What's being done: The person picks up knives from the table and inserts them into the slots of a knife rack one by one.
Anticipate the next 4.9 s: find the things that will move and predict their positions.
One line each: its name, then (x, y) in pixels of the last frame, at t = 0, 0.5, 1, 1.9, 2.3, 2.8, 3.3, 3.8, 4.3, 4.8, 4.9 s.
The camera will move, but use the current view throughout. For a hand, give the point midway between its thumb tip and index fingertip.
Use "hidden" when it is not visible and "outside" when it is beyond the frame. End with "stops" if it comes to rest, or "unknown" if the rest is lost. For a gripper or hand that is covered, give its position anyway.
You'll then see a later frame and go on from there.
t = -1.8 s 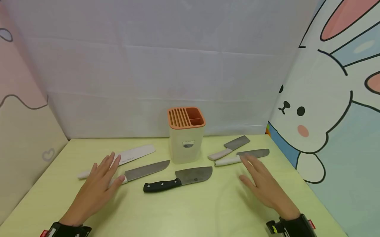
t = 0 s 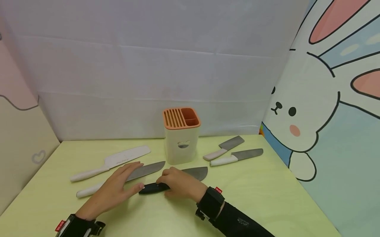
black-handled knife: (175, 181) (175, 181) (178, 173) (189, 155) (187, 152) stops
right hand: (161, 188) (161, 186) (167, 176) (182, 150) (185, 145) (187, 143) (187, 143) (187, 143) (184, 144) stops

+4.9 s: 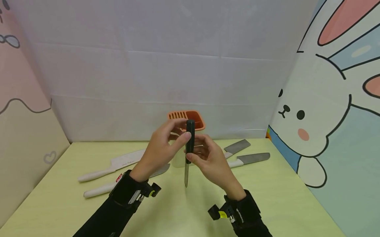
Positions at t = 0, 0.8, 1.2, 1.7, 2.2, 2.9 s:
black-handled knife: (189, 155) (189, 155) (188, 155) (190, 150) (192, 138) (194, 112)
left hand: (188, 129) (192, 132) (192, 131) (192, 127) (194, 113) (197, 82)
right hand: (188, 146) (188, 147) (188, 147) (190, 143) (209, 141) (226, 144)

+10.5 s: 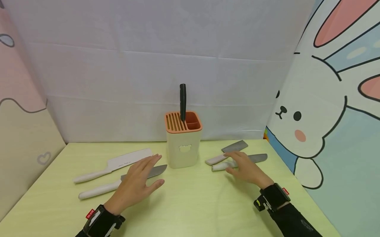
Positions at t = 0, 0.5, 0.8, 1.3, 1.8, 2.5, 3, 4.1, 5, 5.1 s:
white-handled knife with gray blade: (240, 162) (240, 162) (240, 162) (240, 163) (239, 165) (234, 167) (230, 164) (218, 160) (202, 156) (201, 155)
right hand: (224, 162) (224, 164) (224, 165) (225, 166) (225, 169) (221, 167) (217, 165) (210, 157) (201, 148) (200, 147)

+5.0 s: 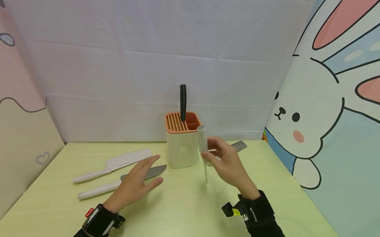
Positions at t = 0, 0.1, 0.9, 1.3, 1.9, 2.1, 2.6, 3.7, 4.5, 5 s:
white-handled knife with gray blade: (204, 155) (203, 154) (192, 152) (191, 154) (192, 154) (192, 154) (191, 154) (190, 153) (188, 154) (190, 150)
left hand: (160, 168) (160, 167) (160, 167) (160, 167) (165, 162) (169, 153) (184, 133) (194, 130) (194, 134) (194, 127)
right hand: (201, 148) (201, 147) (191, 144) (190, 146) (191, 145) (191, 145) (189, 145) (188, 144) (187, 144) (193, 141)

